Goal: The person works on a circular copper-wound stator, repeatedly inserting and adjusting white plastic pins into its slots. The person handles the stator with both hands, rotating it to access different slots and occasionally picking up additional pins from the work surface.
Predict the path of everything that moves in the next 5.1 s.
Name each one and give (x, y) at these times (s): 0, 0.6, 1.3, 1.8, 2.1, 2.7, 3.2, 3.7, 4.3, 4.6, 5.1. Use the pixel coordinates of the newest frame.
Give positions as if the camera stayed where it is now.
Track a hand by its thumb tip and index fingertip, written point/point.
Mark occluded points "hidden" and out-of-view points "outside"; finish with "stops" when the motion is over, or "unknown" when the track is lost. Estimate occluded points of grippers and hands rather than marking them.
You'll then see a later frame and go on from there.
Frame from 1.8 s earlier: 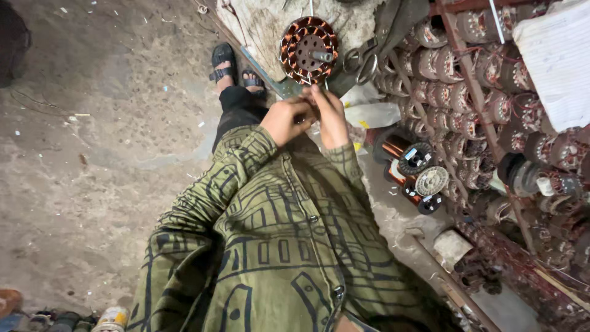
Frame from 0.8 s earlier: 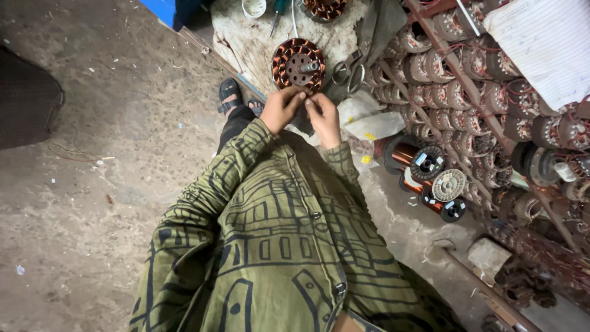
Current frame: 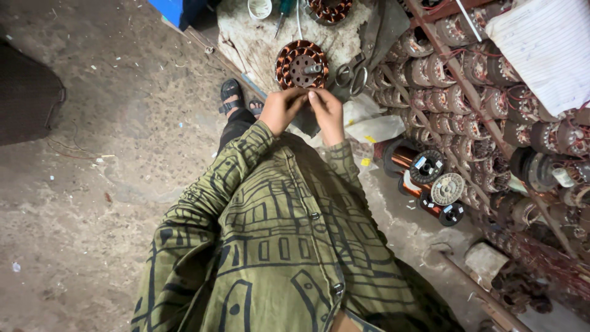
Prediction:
copper-wound circular stator: (302, 67) (307, 60) (323, 75) (319, 76) (317, 75) (317, 77) stops
left hand: (303, 98)/(307, 91) (299, 100)/(299, 84) (307, 111)/(313, 105) (306, 109)/(310, 108) (306, 110)/(311, 106) (309, 108)/(309, 101) (307, 102)/(310, 99) (309, 106)/(311, 109) (314, 109)/(316, 105) stops
right hand: (311, 93)/(307, 90) (333, 94)/(329, 89) (315, 119)/(314, 121) (316, 113)/(314, 113) (311, 113)/(310, 113) (324, 115)/(322, 114) (318, 103)/(320, 105) (311, 113)/(309, 116) (317, 115)/(316, 114) (319, 110)/(317, 112) (317, 111)/(311, 109)

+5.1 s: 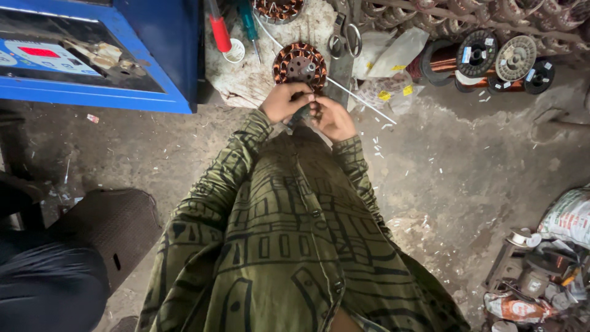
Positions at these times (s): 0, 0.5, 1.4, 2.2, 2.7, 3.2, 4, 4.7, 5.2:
copper-wound circular stator: (300, 68) (299, 68) (302, 72) (301, 56) stops
left hand: (310, 98)/(310, 98) (307, 98)/(308, 97) (311, 80)/(297, 62) (308, 93)/(307, 93) (312, 94)/(319, 92) (312, 83)/(313, 81) (330, 80)/(333, 80) stops
right hand: (319, 98)/(313, 100) (320, 91)/(314, 96) (332, 85)/(331, 70) (348, 100)/(350, 104) (351, 108)/(357, 113) (365, 120)/(364, 119) (395, 120)/(392, 126) (359, 88)/(365, 89) (396, 105)/(404, 107)

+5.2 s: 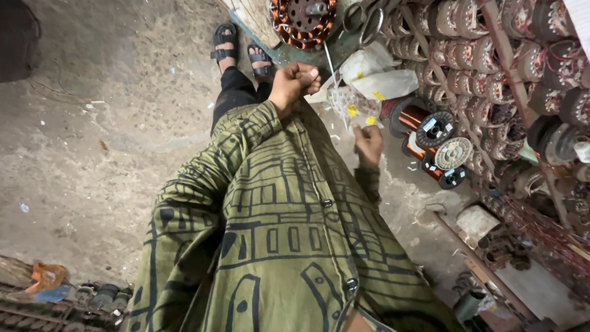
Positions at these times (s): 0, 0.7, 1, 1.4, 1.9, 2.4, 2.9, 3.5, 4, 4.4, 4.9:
copper-wound circular stator: (303, 16) (303, 16) (303, 16) (303, 16) (308, 65) (293, 17) (297, 1) outside stops
left hand: (313, 72)/(314, 72) (242, 43)/(240, 38) outside (250, 29)/(253, 13) (246, 20)/(248, 10) (240, 2)/outside (277, 53)/(276, 38) (259, 61)/(252, 38) (249, 15)/outside (266, 37)/(272, 22) (274, 42)/(276, 32)
right hand: (356, 128)/(361, 134) (347, 88)/(348, 85) (348, 92)/(349, 89) (314, 95)/(322, 89) (305, 66)/(312, 69) (283, 9)/(298, 14) (289, 49)/(295, 35) (327, 68)/(332, 60) (327, 65)/(328, 62) (316, 63)/(318, 62) (318, 58)/(320, 56)

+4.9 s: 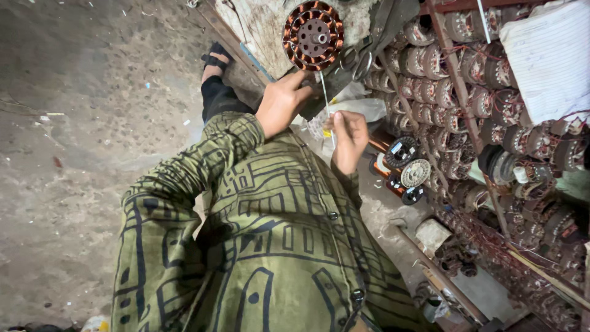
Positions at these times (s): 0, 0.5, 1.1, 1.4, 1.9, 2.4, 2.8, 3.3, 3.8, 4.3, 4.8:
left hand: (305, 101)/(308, 94) (320, 92)/(321, 81) (319, 89)/(324, 76) (319, 88)/(324, 77) (311, 86)/(320, 64) (310, 88)/(317, 75) (312, 81)/(323, 68) (313, 82)/(317, 70) (307, 83)/(312, 63) (302, 69)/(296, 55) (307, 77)/(305, 72)
right hand: (339, 116)/(339, 114) (339, 94)/(340, 95) (336, 85)/(338, 87) (333, 86)/(337, 87) (329, 82)/(334, 83) (326, 80)/(332, 78) (325, 74)/(333, 73) (323, 74)/(325, 71) (330, 71)/(334, 70) (325, 85)/(327, 84) (319, 99)/(322, 102)

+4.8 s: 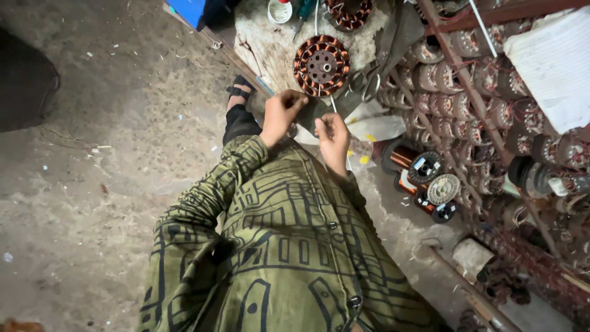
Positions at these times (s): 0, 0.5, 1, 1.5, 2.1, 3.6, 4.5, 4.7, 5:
left hand: (304, 100)/(301, 95) (300, 101)/(301, 103) (304, 115)/(301, 113) (299, 114)/(298, 106) (301, 106)/(304, 106) (302, 104)/(301, 108) (301, 105)/(301, 106) (306, 105)/(304, 106) (300, 112)/(299, 105)
right hand: (317, 120)/(321, 121) (309, 124)/(313, 126) (312, 111)/(313, 112) (305, 106)/(307, 107) (304, 110)/(303, 114) (307, 110)/(306, 109) (308, 109)/(304, 110) (303, 111)/(301, 111) (306, 107)/(306, 104)

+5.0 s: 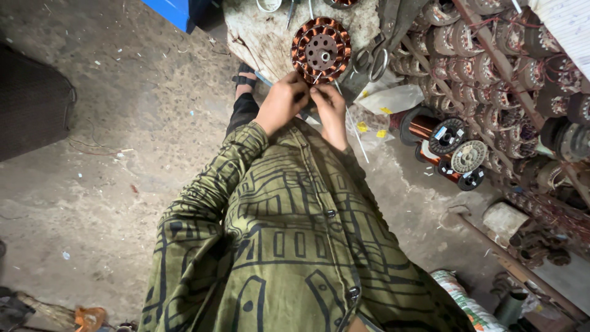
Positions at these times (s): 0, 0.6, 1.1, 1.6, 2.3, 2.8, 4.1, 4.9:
left hand: (307, 101)/(306, 94) (297, 95)/(298, 92) (307, 90)/(300, 89) (311, 90)/(311, 92) (305, 85)/(308, 77) (313, 84)/(318, 77) (306, 86)/(316, 73) (317, 86)/(325, 76)
right hand: (315, 93)/(315, 89) (318, 97)/(310, 98) (319, 96)/(315, 96) (320, 95)/(314, 100) (324, 89)/(324, 87) (324, 96)/(325, 94) (316, 88)/(320, 84) (325, 91)/(328, 89)

